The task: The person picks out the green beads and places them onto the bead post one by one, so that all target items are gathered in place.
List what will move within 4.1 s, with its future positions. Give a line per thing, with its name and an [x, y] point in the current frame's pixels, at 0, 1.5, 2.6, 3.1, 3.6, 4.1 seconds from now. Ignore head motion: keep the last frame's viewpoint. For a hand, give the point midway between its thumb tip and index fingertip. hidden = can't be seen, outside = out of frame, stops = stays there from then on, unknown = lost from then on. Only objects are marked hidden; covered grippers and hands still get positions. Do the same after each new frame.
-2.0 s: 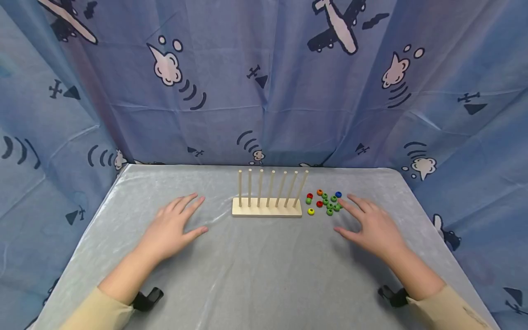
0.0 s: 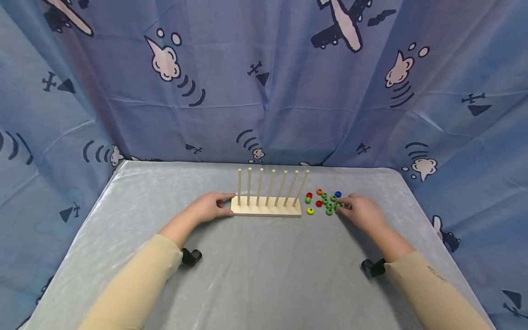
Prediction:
green bead: [337, 207] [318, 172] [307, 171] [304, 179] [299, 192] [296, 199]
right hand: [346, 206] [325, 172] [314, 170] [312, 179] [306, 194] [304, 200]

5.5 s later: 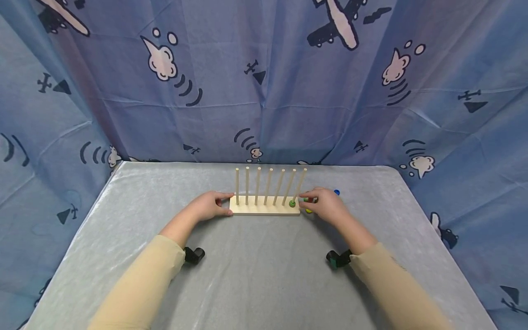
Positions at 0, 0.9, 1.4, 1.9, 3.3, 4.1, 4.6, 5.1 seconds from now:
green bead: [338, 202] [338, 202] [338, 202] [339, 203] [317, 170] [305, 168] [303, 170] [300, 180]
right hand: [308, 201] [350, 203] [345, 202] [346, 202] [324, 172] [312, 170] [311, 172] [309, 182]

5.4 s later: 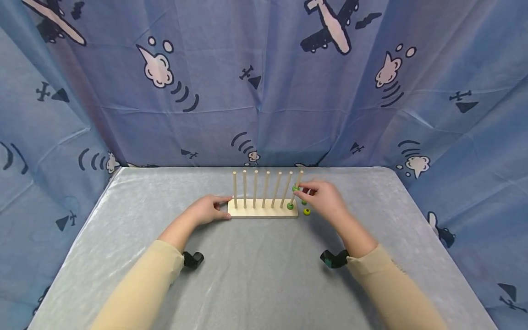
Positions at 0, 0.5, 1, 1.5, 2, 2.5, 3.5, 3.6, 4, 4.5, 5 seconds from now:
green bead: [295, 188] [292, 199] [290, 203] stops
green bead: [325, 212] [325, 212] [325, 212] [325, 212] [325, 212] [325, 212] [326, 211] [327, 211] [326, 199] [315, 181] [308, 170]
right hand: [304, 191] [300, 201] [299, 203] [306, 200] [331, 202] [338, 210] [336, 211] [336, 210] [334, 202] [323, 184] [316, 174]

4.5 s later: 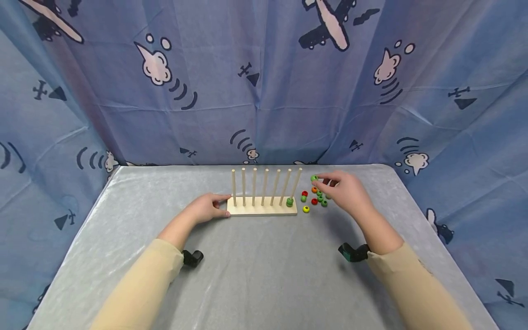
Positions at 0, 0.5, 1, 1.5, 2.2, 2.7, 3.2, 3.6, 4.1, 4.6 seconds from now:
green bead: [314, 179] [307, 168] [301, 168] [300, 170] [294, 188] [291, 197] stops
right hand: [322, 182] [315, 171] [309, 172] [308, 173] [304, 190] [300, 198] [301, 198] [312, 198] [334, 203] [334, 204]

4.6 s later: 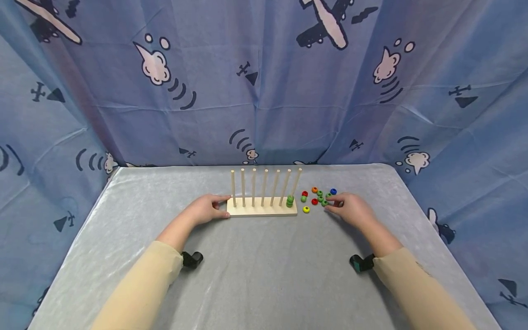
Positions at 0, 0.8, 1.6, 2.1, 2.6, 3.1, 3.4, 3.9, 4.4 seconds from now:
green bead: [325, 203] [325, 202] [324, 195] [320, 184] [312, 169] [305, 168] [302, 166] [300, 169] [297, 176]
right hand: [333, 204] [333, 203] [333, 196] [328, 186] [320, 171] [312, 170] [309, 169] [307, 171] [306, 177]

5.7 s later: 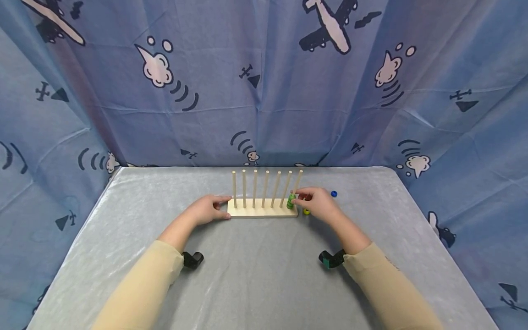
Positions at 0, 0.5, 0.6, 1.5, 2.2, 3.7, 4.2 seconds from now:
green bead: [304, 201] [304, 201] [304, 201] [304, 201] [302, 199] [311, 182] [310, 169]
right hand: [300, 197] [306, 196] [309, 195] [315, 200] [310, 201] [318, 183] [316, 171]

